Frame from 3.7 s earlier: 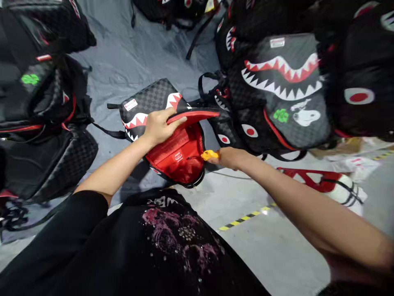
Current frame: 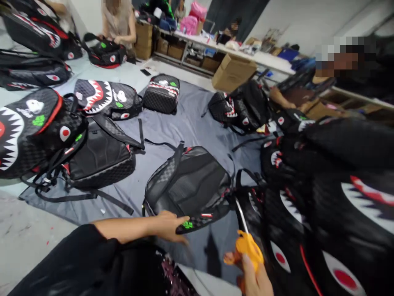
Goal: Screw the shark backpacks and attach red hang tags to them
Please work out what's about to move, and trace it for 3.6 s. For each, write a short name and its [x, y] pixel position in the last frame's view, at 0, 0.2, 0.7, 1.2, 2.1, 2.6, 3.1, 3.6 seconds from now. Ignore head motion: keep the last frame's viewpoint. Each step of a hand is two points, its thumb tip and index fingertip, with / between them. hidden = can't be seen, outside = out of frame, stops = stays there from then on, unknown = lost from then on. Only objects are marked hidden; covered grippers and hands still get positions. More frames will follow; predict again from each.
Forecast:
yellow air blow gun: [248, 249] [242, 248] [235, 241] [215, 224] [248, 233] outside [179, 263] [196, 265]
checkered shark backpack: [188, 189] [225, 232] [220, 248] [197, 235] [206, 231] [191, 227] [194, 234] [195, 221]
left hand: [191, 242]/[192, 215] [187, 224]/[188, 197] [165, 203]/[168, 215] [159, 237]/[159, 217] [193, 243]/[195, 226] [146, 214]/[148, 212] [156, 207]/[166, 218] [154, 201]/[169, 215]
right hand: [240, 253]/[235, 245] [241, 249]/[235, 244] [237, 251]/[235, 247] [215, 233]/[211, 228] [251, 246]/[254, 242] outside [179, 270]/[182, 268] [192, 268]/[197, 274]

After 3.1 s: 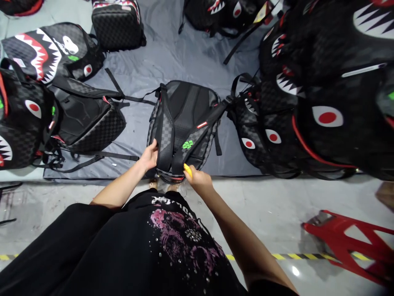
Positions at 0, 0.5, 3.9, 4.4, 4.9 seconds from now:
yellow air blow gun: [188, 171] [204, 169] [229, 166] hidden hidden
checkered shark backpack: [183, 129] [183, 126] [181, 122] [194, 119] [181, 115]
left hand: [155, 140]/[168, 146] [152, 138]/[169, 143] [180, 113]/[178, 111] [225, 125]/[215, 128] [202, 92]/[198, 103]
right hand: [188, 174]/[192, 173] [200, 171]/[206, 175] [233, 166]/[222, 177] unknown

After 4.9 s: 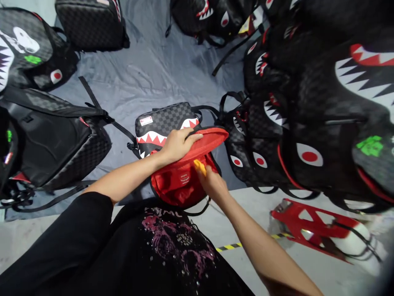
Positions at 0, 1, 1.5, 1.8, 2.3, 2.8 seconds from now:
yellow air blow gun: hidden [188, 176] [207, 177] [228, 188] [199, 191] [223, 187]
checkered shark backpack: [177, 155] [179, 156] [188, 151] [186, 154] [184, 152] [179, 154]
left hand: [200, 134]/[194, 142] [199, 131]/[190, 139] [212, 140]/[202, 144] [211, 141]/[202, 143] [206, 141]/[198, 143] [209, 143]/[202, 145]

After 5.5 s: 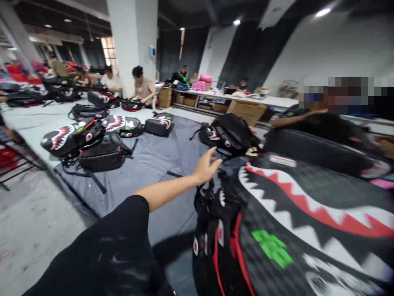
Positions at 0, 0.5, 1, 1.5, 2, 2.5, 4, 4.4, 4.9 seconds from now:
yellow air blow gun: hidden hidden [153, 205] [175, 216] [164, 179] [135, 180] [172, 190] [141, 234] [119, 234]
checkered shark backpack: [102, 153] [104, 150] [140, 171] [153, 192] [135, 184] [134, 185] [141, 188] [139, 184] [141, 188]
left hand: [219, 162]/[215, 148] [113, 157]/[112, 148] [140, 164]/[144, 154] [126, 178]/[126, 171] [116, 178]/[119, 171] [113, 176]/[116, 185] [134, 206]/[139, 202] [130, 196]/[136, 193] [119, 182]/[118, 184]

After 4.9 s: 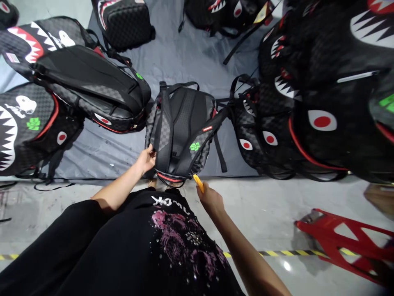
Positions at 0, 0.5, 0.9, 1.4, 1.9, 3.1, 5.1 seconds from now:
yellow air blow gun: [198, 183] [205, 176] [202, 166] [212, 178] [216, 208] [222, 183] [237, 143]
checkered shark backpack: [182, 134] [184, 131] [187, 129] [188, 126] [186, 125] [226, 107] [209, 124]
left hand: [152, 145]/[155, 148] [161, 142]/[173, 148] [157, 140]/[173, 144] [157, 138]/[174, 143] [162, 136]/[175, 140] [223, 129]/[220, 97] [223, 122]/[209, 130]
right hand: [197, 185]/[201, 187] [204, 181]/[209, 183] [200, 169]/[205, 171] [209, 183]/[213, 185] [209, 208]/[212, 211] [214, 186]/[214, 185] [231, 143]/[237, 145]

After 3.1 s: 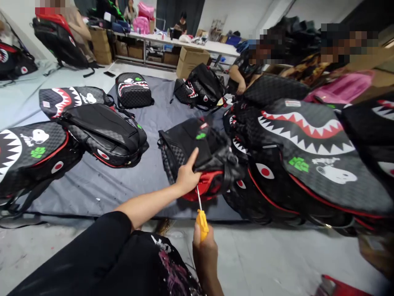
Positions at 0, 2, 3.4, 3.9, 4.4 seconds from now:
yellow air blow gun: [203, 224] [213, 186] [188, 204] [217, 220] [216, 212]
checkered shark backpack: [196, 158] [186, 168] [193, 168] [180, 168] [180, 168]
left hand: [198, 172]/[194, 151] [196, 167]/[188, 172] [191, 160]/[182, 166] [135, 152]/[148, 158] [141, 214]/[141, 199]
right hand: [195, 225]/[197, 226] [208, 185]/[214, 188] [189, 198]/[191, 207] [211, 216]/[218, 226] [209, 207]/[215, 218]

